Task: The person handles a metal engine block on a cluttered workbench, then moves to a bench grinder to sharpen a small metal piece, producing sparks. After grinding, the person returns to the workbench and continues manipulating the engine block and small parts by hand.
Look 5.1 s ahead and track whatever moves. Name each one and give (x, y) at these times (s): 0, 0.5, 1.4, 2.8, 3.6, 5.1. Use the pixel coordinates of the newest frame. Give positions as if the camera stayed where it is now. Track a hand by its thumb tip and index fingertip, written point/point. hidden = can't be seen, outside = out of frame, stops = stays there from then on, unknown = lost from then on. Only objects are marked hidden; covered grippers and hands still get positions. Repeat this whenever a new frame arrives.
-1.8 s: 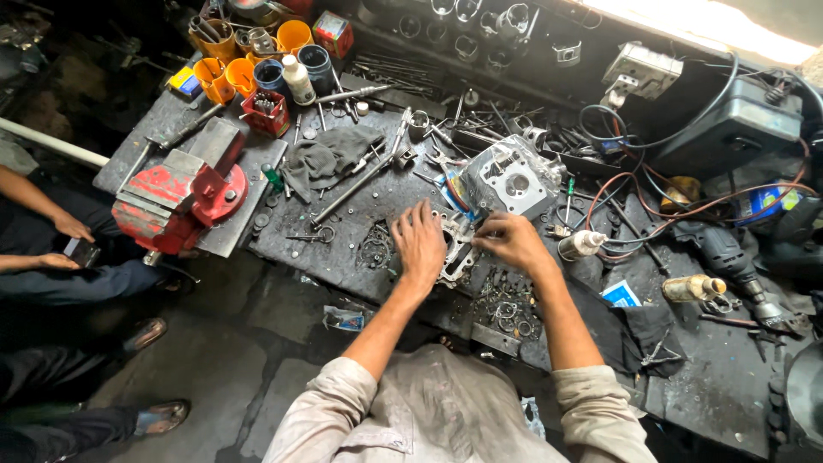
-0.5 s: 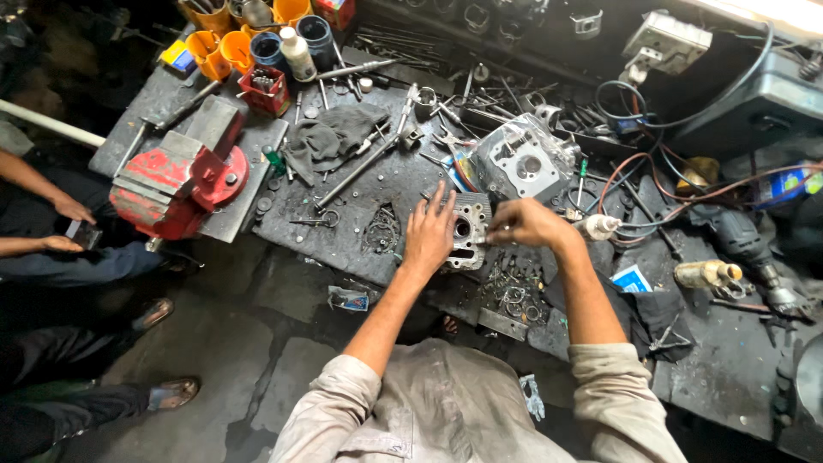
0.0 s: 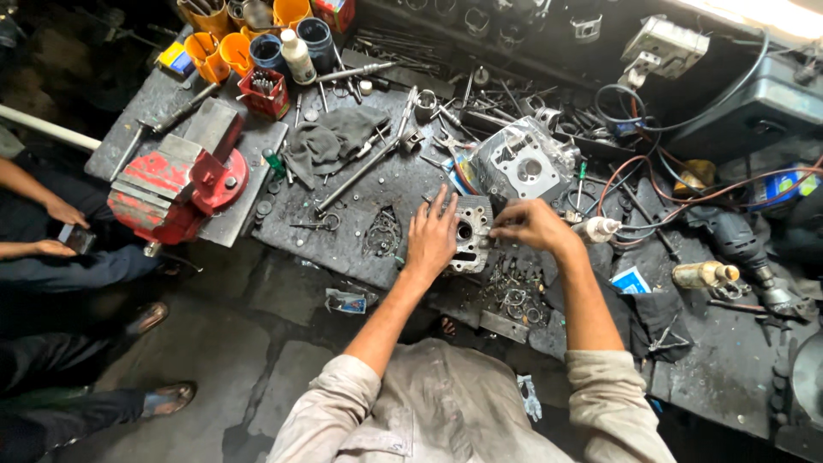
right hand: (495, 238)/(496, 229) (492, 245)/(494, 235) (490, 237)/(495, 229) (484, 236)/(490, 226) (484, 237)/(489, 225) (478, 233)/(483, 223)

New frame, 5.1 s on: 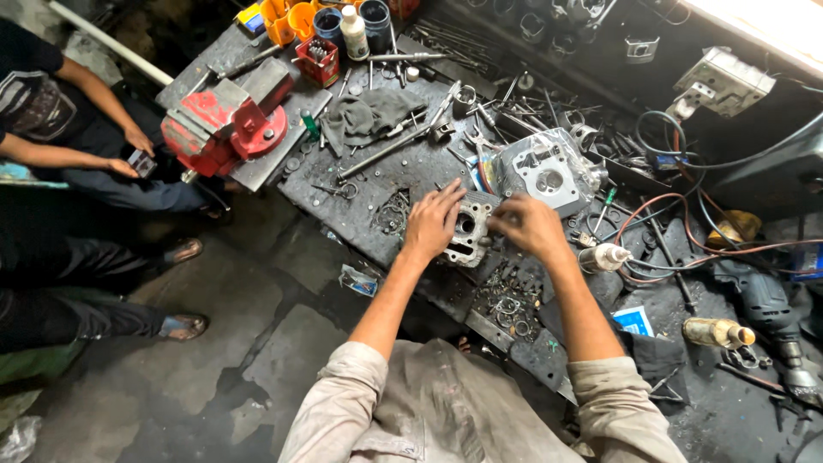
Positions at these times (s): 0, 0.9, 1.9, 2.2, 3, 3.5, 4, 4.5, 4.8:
gray finned engine cylinder head: (467, 228) (466, 226) (472, 226) (471, 226) (480, 228) (481, 234) (482, 240) stops
small thin metal scraper blade: (491, 219) (498, 221) (502, 222) (498, 220) (528, 210) (533, 243) (506, 265) (492, 271) (492, 268)
left hand: (456, 206)/(462, 188) (455, 206)/(462, 189) (457, 206)/(465, 188) (458, 206)/(466, 188) (503, 250)/(465, 194) (455, 260)/(492, 228) (473, 208)/(471, 194) (480, 200)/(479, 191) (489, 206)/(477, 191)
right hand: (488, 226)/(495, 217) (494, 229)/(503, 223) (497, 227)/(507, 220) (492, 231)/(501, 223) (527, 212)/(533, 207) (530, 249)/(536, 243) (500, 276)/(505, 269) (496, 272)/(499, 264) (492, 273)/(496, 265)

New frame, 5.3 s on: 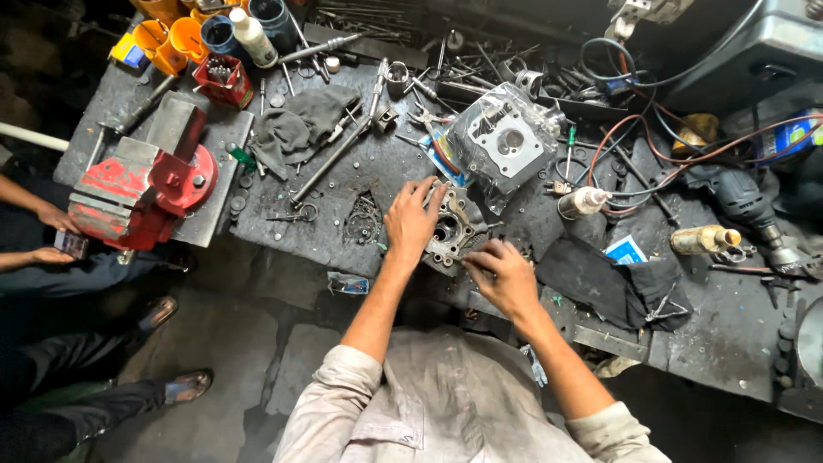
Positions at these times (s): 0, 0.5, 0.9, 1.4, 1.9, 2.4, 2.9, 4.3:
small thin metal scraper blade: (463, 260) (462, 256) (471, 236) (461, 244) (469, 244) (470, 234) (467, 220) hidden
right hand: (470, 256)/(473, 249) (466, 256)/(467, 248) (474, 248)/(476, 241) (465, 252)/(469, 246) (475, 247)/(479, 239) (475, 242)/(478, 233) (474, 226)/(473, 216) (471, 206)/(472, 195)

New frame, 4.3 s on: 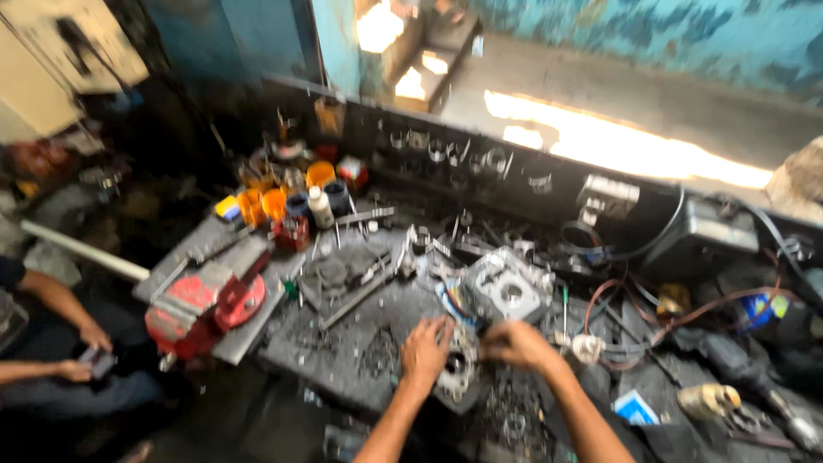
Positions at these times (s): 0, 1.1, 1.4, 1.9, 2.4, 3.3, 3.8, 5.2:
small thin metal scraper blade: hidden (474, 335) (472, 341) (462, 358) (454, 350) (450, 352) (461, 345) (494, 370)
left hand: (450, 324)/(444, 319) (444, 325)/(443, 326) (443, 325)/(443, 324) (433, 334)/(427, 326) (423, 341)/(412, 337) (422, 338)/(421, 336) (420, 337)/(427, 328) (416, 335)/(423, 329)
right hand: (483, 355)/(484, 345) (476, 341)/(476, 334) (475, 345)/(477, 337) (464, 364)/(466, 358) (458, 360)/(460, 354) (456, 359)/(458, 353) (457, 358)/(460, 352) (483, 381)/(488, 377)

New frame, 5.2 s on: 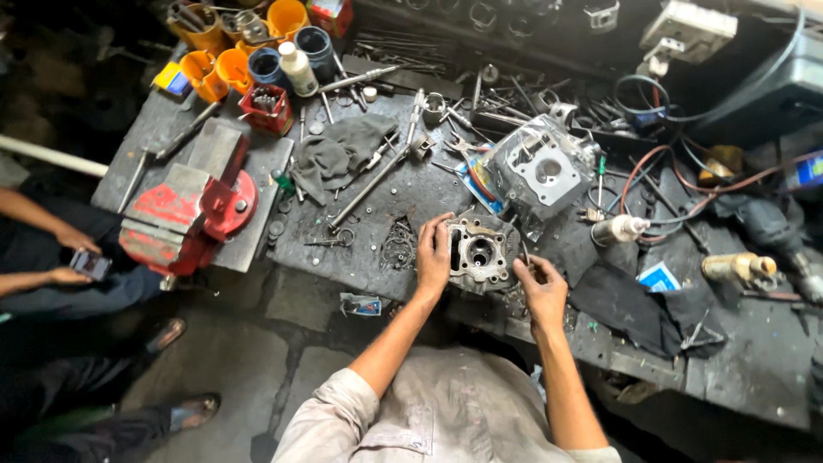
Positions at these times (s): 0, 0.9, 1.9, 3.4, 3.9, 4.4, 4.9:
gray finned engine cylinder head: (480, 252) (472, 270) (495, 270) (498, 267) stops
small thin metal scraper blade: (526, 253) (478, 213) (491, 288) (495, 295) (499, 301) (507, 301) (506, 298)
left hand: (440, 226)/(447, 217) (489, 306)/(429, 287) (501, 309)/(455, 269) (494, 290)/(468, 252) (500, 298)/(460, 250) (504, 300)/(462, 254) (506, 295)/(462, 253)
right hand: (515, 266)/(519, 260) (478, 228)/(484, 216) (496, 290)/(499, 281) (496, 305)/(507, 302) (501, 307)/(507, 298) stops

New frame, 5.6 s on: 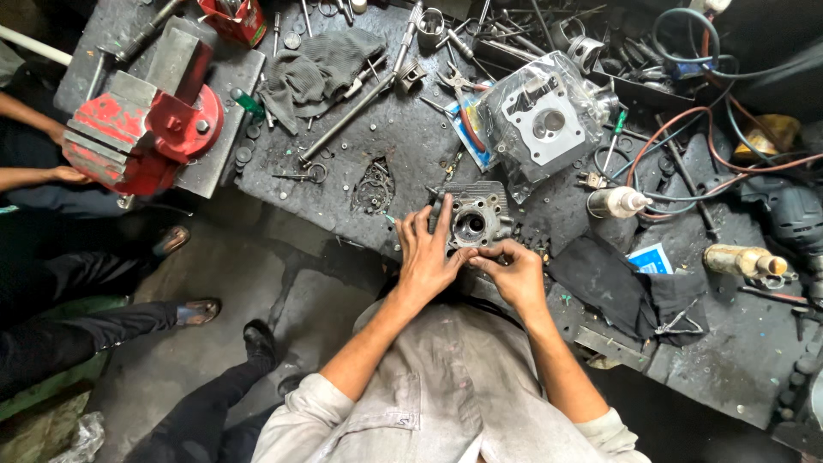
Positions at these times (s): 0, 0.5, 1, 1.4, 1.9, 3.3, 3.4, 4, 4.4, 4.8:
small thin metal scraper blade: (477, 253) (472, 254) (472, 253) (472, 253) (472, 255) (476, 252) (475, 251) (474, 249) (470, 239) (470, 229)
left hand: (475, 252)/(447, 198) (471, 252)/(451, 197) (470, 249)/(447, 196) (468, 252)/(449, 199) (471, 251)/(450, 201) (471, 250)/(449, 202) (472, 248)/(449, 203) (467, 245)/(446, 201) (464, 235)/(441, 199) (471, 224)/(463, 169)
right hand: (474, 258)/(481, 252) (471, 258)/(479, 255) (472, 256)/(481, 253) (470, 260)/(478, 257) (470, 259)/(479, 252) (473, 258)/(482, 247) (473, 255)/(482, 247) (474, 253)/(481, 247) (470, 244)/(479, 235) (474, 233)/(481, 226)

